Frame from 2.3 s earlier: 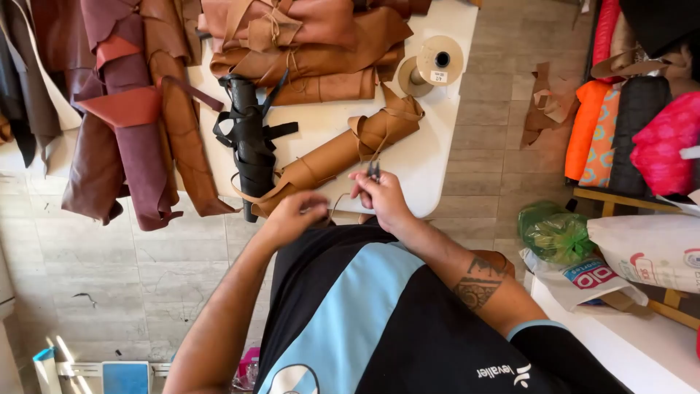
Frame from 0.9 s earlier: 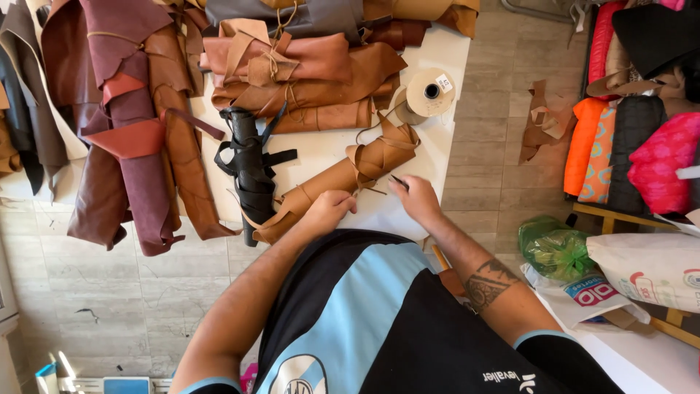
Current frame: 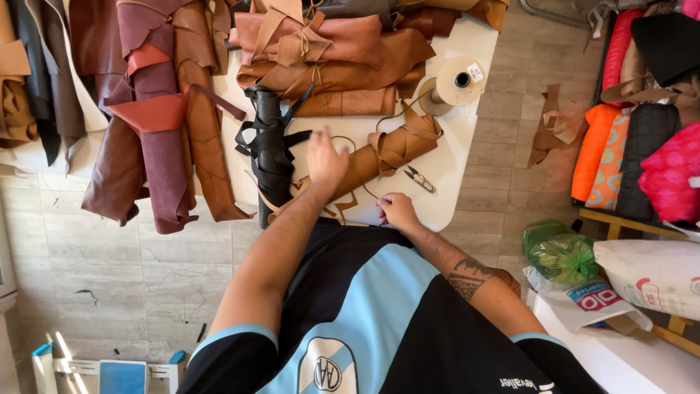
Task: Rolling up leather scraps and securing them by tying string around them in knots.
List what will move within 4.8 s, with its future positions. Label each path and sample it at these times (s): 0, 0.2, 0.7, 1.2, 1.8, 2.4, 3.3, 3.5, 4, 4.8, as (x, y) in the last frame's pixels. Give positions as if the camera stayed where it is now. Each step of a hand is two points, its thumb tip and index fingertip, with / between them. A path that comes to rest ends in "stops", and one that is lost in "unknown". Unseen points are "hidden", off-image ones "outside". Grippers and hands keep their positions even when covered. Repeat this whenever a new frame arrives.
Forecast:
tan leather roll: (363, 166) (360, 165) (364, 174) (355, 195) (353, 195) (355, 190) (355, 199) stops
piece of brown cord: (367, 192) (369, 192) (350, 150) (347, 164) (356, 170) (366, 187) stops
left hand: (346, 149)/(325, 127) (368, 186)/(359, 145) (355, 188)/(354, 163) (363, 209)/(365, 180) (351, 169)/(352, 167) (369, 181)/(369, 183) (361, 185)/(360, 183) (362, 183)/(361, 183) (361, 184)/(360, 183) (367, 184)/(360, 189)
right hand: (379, 202)/(376, 206) (377, 200)/(377, 202) (377, 202)/(380, 208) (390, 197)/(386, 193) (366, 192)/(371, 194) (362, 187)/(361, 186) (360, 188)/(361, 183) (362, 188)/(362, 185) (359, 189)/(358, 185) (360, 194)/(353, 188)

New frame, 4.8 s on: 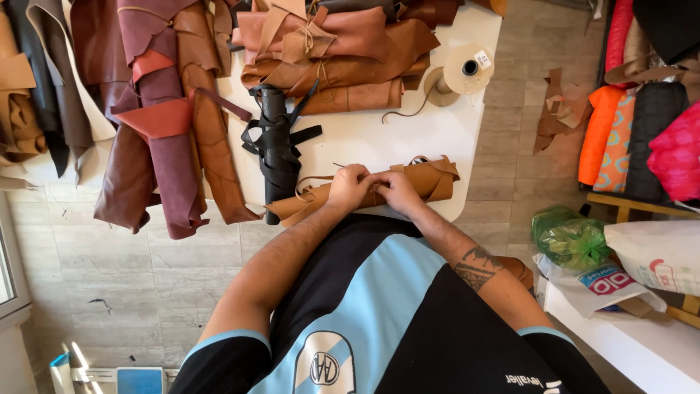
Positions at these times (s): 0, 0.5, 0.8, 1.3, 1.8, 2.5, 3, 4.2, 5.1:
tan leather roll: (366, 193) (363, 194) (363, 197) (364, 197) (364, 197) (364, 199) (365, 201) (365, 191) (436, 59)
pink-brown leather roll: (311, 33) (311, 33) (311, 33) (311, 33) (311, 33) (311, 33) (311, 33) (311, 33) outside
left hand: (377, 177)/(370, 182) (373, 196)/(376, 171) (368, 190)/(375, 168) (371, 189)/(377, 168) (371, 188)/(368, 171) (370, 192)/(366, 178) (374, 194)/(368, 181) (367, 207)/(368, 171) (343, 49)/(328, 2)
right hand: (371, 187)/(363, 182) (373, 175)/(370, 186) (371, 177)/(366, 187) (376, 178)/(375, 183) (375, 190)/(386, 170) (373, 185)/(370, 182) (373, 191)/(368, 188) (382, 210)/(370, 168) (400, 106)/(446, 78)

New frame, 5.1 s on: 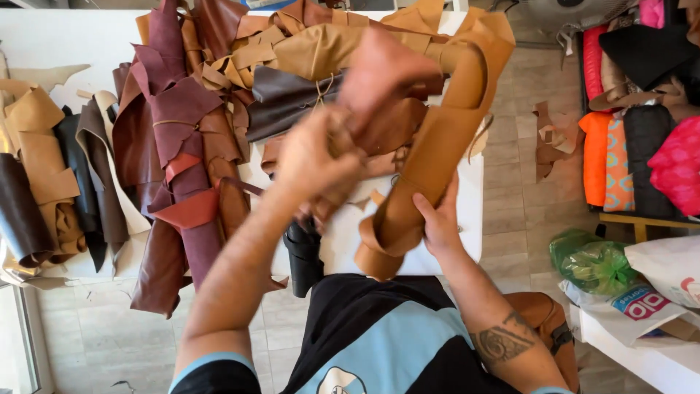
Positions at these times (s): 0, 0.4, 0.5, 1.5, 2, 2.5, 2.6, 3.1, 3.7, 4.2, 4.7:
tan leather roll: (440, 148) (456, 135) (471, 135) (561, 225) (678, 234) outside outside outside outside outside outside
pink-brown leather roll: (355, 115) (437, 204) (450, 208) (522, 278) (658, 285) outside outside outside outside outside outside
bunch of dark brown and rust leather rolls: (323, 115) (323, 115) (323, 115) (363, 130) (471, 63) outside outside outside outside outside outside
left hand: (361, 158)/(344, 122) (404, 178)/(410, 148) (394, 149)/(391, 122) (353, 151)/(361, 99) unknown
right hand: (414, 191)/(451, 160) (459, 215)/(451, 173) (469, 219)/(458, 181) (536, 289)/(525, 269) (659, 289)/(638, 272) outside outside outside outside outside outside

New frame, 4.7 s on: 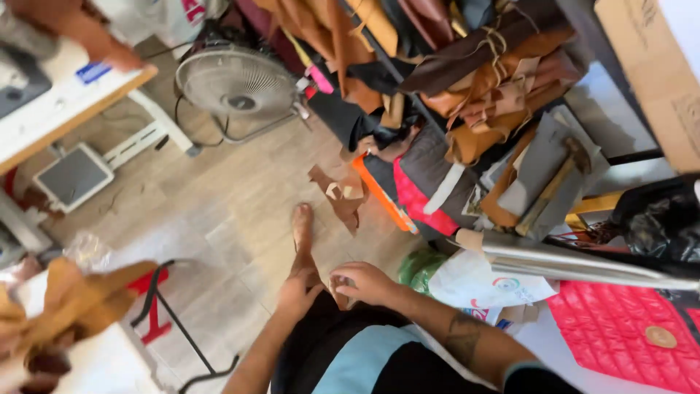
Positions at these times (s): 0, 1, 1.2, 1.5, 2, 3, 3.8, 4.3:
short brown leather roll: outside outside outside outside outside (531, 138) (512, 73) hidden
left hand: (321, 286)/(311, 274) outside outside outside outside (300, 362)/(295, 347) (309, 326)/(304, 314) (309, 347)/(303, 335)
right hand: (337, 290)/(331, 277) outside outside outside outside (533, 129)/(575, 129) (538, 54)/(560, 44) (424, 42)/(454, 18)

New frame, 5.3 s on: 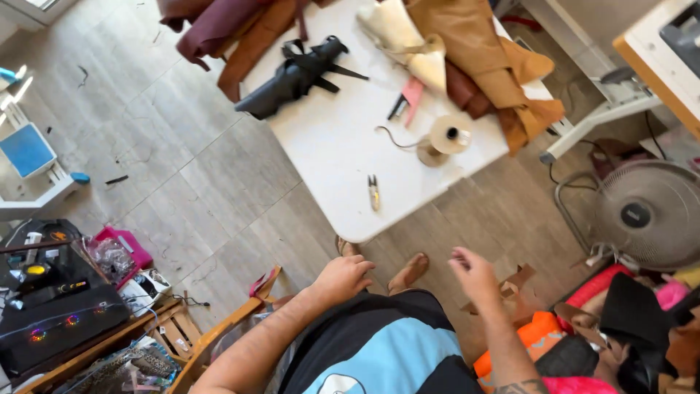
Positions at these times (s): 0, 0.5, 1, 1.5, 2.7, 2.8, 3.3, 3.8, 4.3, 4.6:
spool of brown cord: (444, 140) (444, 140) (444, 140) (444, 140) (440, 136) (431, 146) (389, 155) (373, 169) (416, 154) (414, 152)
black leather roll: (295, 79) (295, 79) (295, 79) (291, 63) (304, 60) stops
left hand: (370, 282)/(372, 267) (284, 248)/(282, 232) (164, 188)/(165, 173) (107, 105)/(113, 94) (283, 105)/(301, 100) (309, 110)/(328, 101) (344, 117)/(362, 112) (338, 85)/(336, 94) (293, 100)/(288, 104) (319, 104)/(327, 98)
right hand: (450, 262)/(454, 250) (347, 200)/(346, 190) (193, 139)/(195, 133) (272, 50)/(312, 57) (426, 133)/(453, 106) (434, 141)/(457, 117) (411, 147)/(423, 127) (400, 152)/(413, 125) (392, 150)/(427, 119) (368, 181)/(382, 175)

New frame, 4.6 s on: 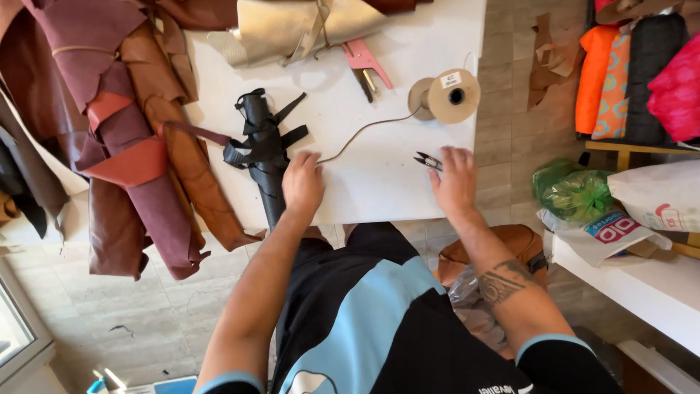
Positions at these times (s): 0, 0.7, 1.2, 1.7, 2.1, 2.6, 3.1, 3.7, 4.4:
metal thread snips: (430, 162) (383, 149) stops
black leather roll: (266, 155) (266, 155) (266, 155) (266, 155) (266, 155) (290, 165) (287, 196) (291, 199) (284, 245)
piece of brown cord: hidden hidden (345, 141) (263, 177) (274, 161) (294, 165) (295, 213) (288, 218) (289, 237)
left hand: (321, 168)/(319, 156) (365, 143)/(359, 146) (348, 147)/(348, 150) (220, 174)/(219, 181) (228, 148)/(225, 155) (263, 159)/(264, 160) (273, 188)/(278, 180) (264, 187)/(265, 189) (288, 209)/(280, 209)
right hand: (436, 167)/(444, 151) (386, 137)/(374, 151) (376, 149)/(384, 140) (310, 174)/(309, 180) (312, 163)/(314, 169) (312, 157)/(308, 159) (316, 180)/(310, 192) (314, 207)/(320, 204) (293, 215)/(288, 205)

